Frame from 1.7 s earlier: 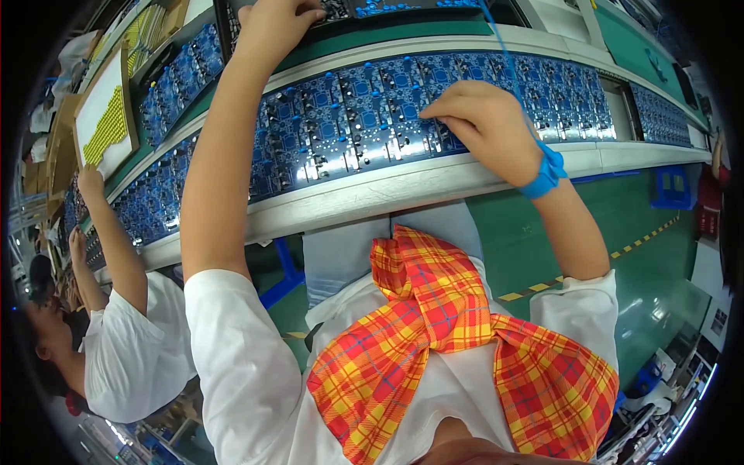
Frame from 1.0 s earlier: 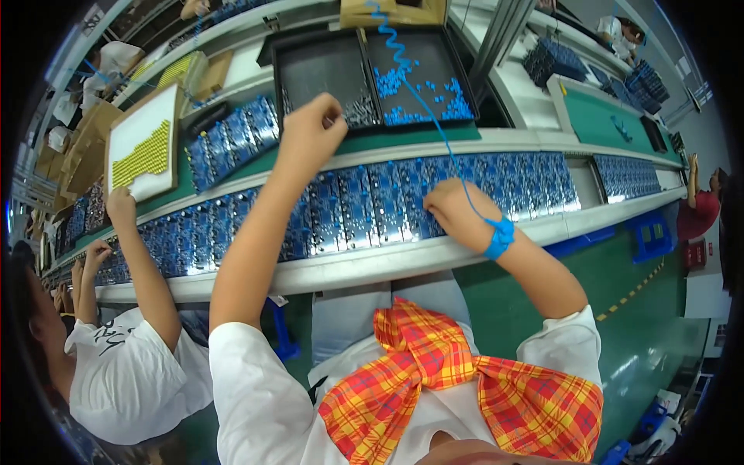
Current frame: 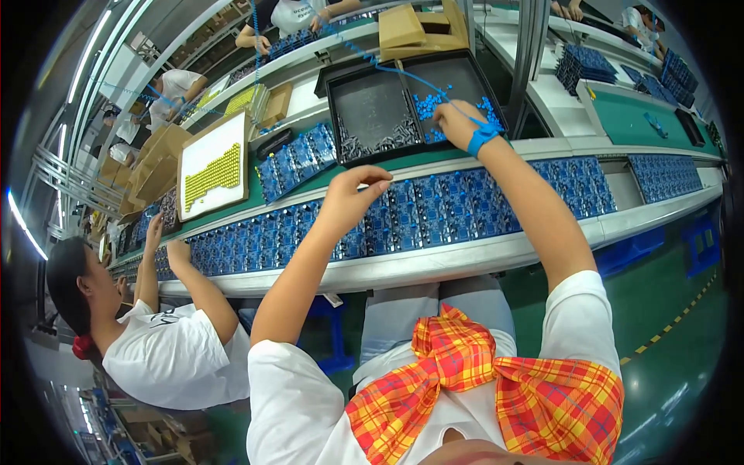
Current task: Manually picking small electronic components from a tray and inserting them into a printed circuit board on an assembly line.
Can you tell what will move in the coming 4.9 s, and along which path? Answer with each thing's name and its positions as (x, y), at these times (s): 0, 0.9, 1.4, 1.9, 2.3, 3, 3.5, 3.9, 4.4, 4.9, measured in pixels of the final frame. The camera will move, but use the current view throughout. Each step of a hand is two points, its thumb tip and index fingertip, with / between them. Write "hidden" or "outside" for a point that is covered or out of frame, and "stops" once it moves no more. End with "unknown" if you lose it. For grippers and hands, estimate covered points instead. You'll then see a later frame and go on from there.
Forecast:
small black capacitor: (391, 181) (442, 241) (448, 240) hidden hidden hidden hidden hidden hidden hidden
small black capacitor: hidden hidden hidden hidden hidden hidden hidden hidden (401, 132) (461, 169)
small blue component: hidden (501, 238) (499, 239) (494, 242) (491, 240) (523, 192) (484, 166) (482, 166) (479, 169) hidden
left hand: (385, 185)/(389, 179) (432, 239)/(436, 234) (442, 237)/(448, 235) (440, 239)/(446, 236) (442, 243)/(448, 240) (391, 138)/(388, 132) (389, 140)/(380, 141) (382, 133)/(378, 136) (394, 131)/(395, 130) (455, 170)/(459, 165)
right hand: (443, 119)/(440, 121) (512, 241)/(506, 236) (509, 245)/(505, 240) (504, 249)/(499, 242) (500, 247)/(494, 239) (530, 198)/(525, 190) (490, 167)/(487, 162) (487, 166)/(485, 162) (485, 166)/(482, 164) (488, 120)/(488, 118)

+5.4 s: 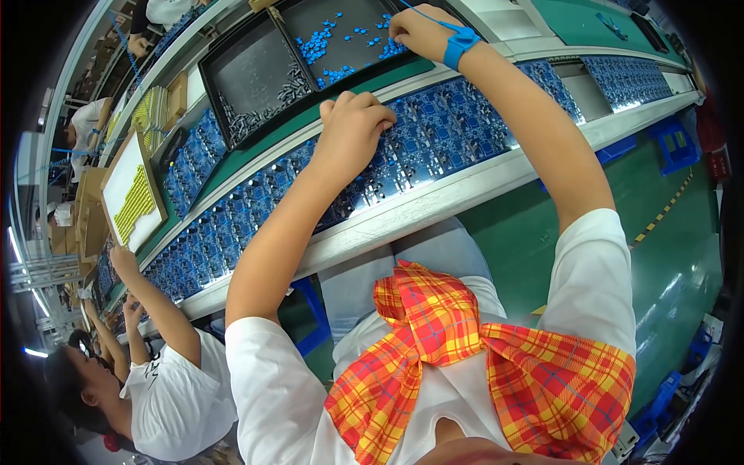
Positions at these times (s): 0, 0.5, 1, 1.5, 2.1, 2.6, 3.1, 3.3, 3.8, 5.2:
small black capacitor: hidden hidden hidden hidden (279, 83) (363, 124) (377, 131) (387, 142) (408, 150) hidden
small blue component: hidden (397, 38) (423, 80) (408, 107) (415, 119) (412, 119) hidden hidden hidden hidden
left hand: (388, 124)/(392, 123) (390, 125)/(393, 124) (275, 97)/(271, 94) (287, 98)/(281, 95) (280, 89)/(275, 88) (354, 128)/(360, 119) (370, 137)/(374, 128) (379, 146)/(384, 137) (401, 150)/(406, 147) (291, 85)/(289, 81)
right hand: (400, 37)/(400, 38) (398, 35)/(400, 34) (431, 81)/(426, 75) (418, 106)/(412, 101) (423, 116)/(418, 112) (419, 115)/(415, 113) (424, 118)/(416, 115) (421, 118)/(412, 115) (325, 65)/(326, 63) (436, 140)/(428, 135)

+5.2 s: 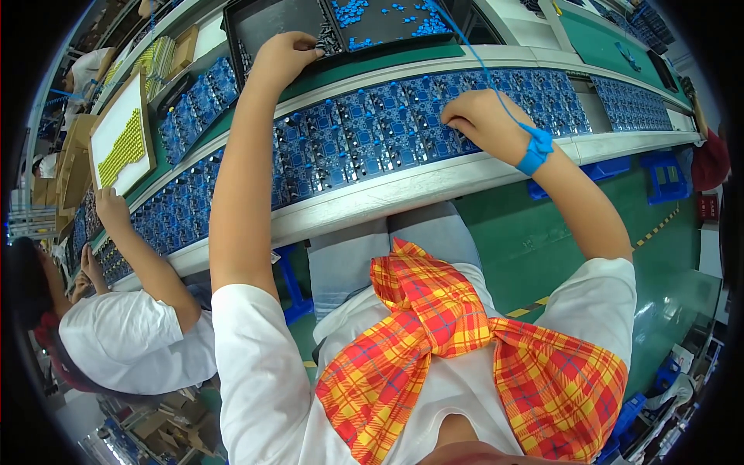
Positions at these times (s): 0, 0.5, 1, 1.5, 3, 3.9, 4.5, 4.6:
small black capacitor: hidden (306, 44) (399, 114) (428, 151) hidden hidden hidden hidden
small blue component: hidden hidden hidden hidden (408, 26) (478, 56) (457, 70) (455, 71)
left hand: (314, 47)/(312, 43) (313, 45)/(307, 45) (391, 115)/(396, 108) (418, 149)/(424, 148) (302, 46)/(297, 40) (310, 41)/(311, 37) stops
right hand: (454, 123)/(446, 117) (450, 127)/(446, 123) (378, 30)/(380, 28) (347, 37)/(348, 36) (404, 18)/(409, 21) (478, 59)/(472, 52) (463, 68)/(460, 65) (461, 69)/(458, 67)

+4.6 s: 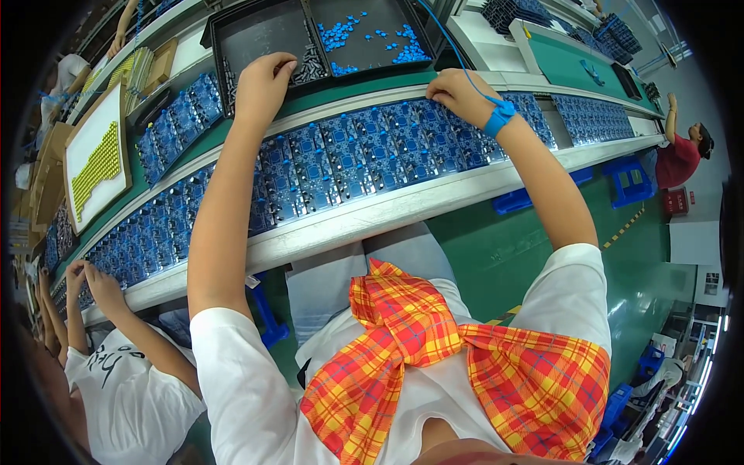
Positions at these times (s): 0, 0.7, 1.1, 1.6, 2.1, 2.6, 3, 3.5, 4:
small black capacitor: (296, 62) (395, 111) (404, 116) (420, 119) (421, 120) hidden hidden hidden hidden
small blue component: hidden hidden hidden hidden hidden (399, 42) (424, 62) (438, 118) (438, 119)
left hand: (292, 62)/(291, 57) (390, 112)/(393, 105) (397, 117)/(400, 110) (416, 118)/(419, 114) (415, 116)/(420, 117) (417, 116)/(426, 117) (369, 77)/(376, 71) (285, 81)/(278, 76) (335, 82)/(335, 78)
right hand: (435, 94)/(432, 92) (432, 97)/(428, 95) (419, 74)/(416, 71) (409, 45)/(409, 43) (404, 37)/(409, 39) (409, 41)/(410, 40) (432, 66)/(429, 60) (446, 116)/(442, 110) (445, 119)/(443, 114)

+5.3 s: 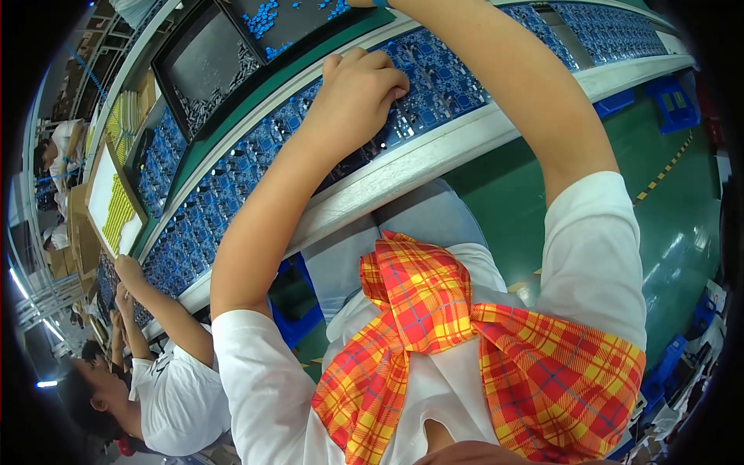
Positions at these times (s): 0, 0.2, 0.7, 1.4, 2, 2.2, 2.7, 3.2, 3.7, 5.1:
small black capacitor: hidden hidden hidden hidden hidden hidden (248, 58) (278, 54) (317, 70) (420, 123)
small blue component: hidden hidden (409, 36) (426, 65) (428, 84) (422, 86) (421, 85) (423, 88) (426, 84) hidden
left hand: (395, 89)/(401, 90) (397, 87)/(403, 89) (238, 72)/(235, 70) (247, 73)/(239, 73) (236, 81)/(234, 77) (237, 82)/(234, 79) (242, 60)/(239, 54) (269, 60)/(268, 53) (308, 73)/(311, 63) (411, 121)/(419, 119)
right hand: outside outside (421, 35)/(410, 29) (437, 64)/(428, 58) (438, 83)/(430, 81) (437, 87)/(431, 85) (438, 85)/(429, 85) (436, 88)/(431, 89) (438, 83)/(432, 80) outside

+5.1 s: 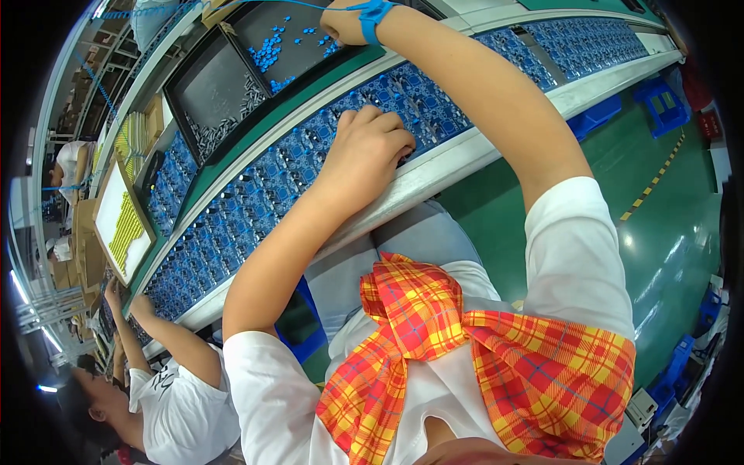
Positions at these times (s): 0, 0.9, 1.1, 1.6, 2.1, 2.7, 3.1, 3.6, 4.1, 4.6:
small black capacitor: hidden hidden hidden hidden (239, 100) (368, 79) (393, 76) (407, 84) hidden hidden
small blue component: hidden (329, 37) (368, 32) (428, 45) (418, 58) hidden hidden hidden hidden hidden
left hand: (401, 149)/(408, 147) (408, 157)/(412, 151) (344, 118)/(346, 104) (250, 108)/(246, 100) (235, 102)/(232, 101) (357, 85)/(360, 75) (389, 80)/(392, 72) (402, 84)/(407, 80) (402, 84)/(413, 84) (405, 83)/(415, 83)
right hand: (339, 31)/(336, 30) (332, 35)/(330, 30) (375, 29)/(372, 29) (434, 46)/(430, 43) (424, 56)/(419, 53) (396, 39)/(391, 34) (353, 28)/(350, 26) (343, 27)/(345, 26) (345, 22)/(341, 22) (346, 12)/(343, 12)

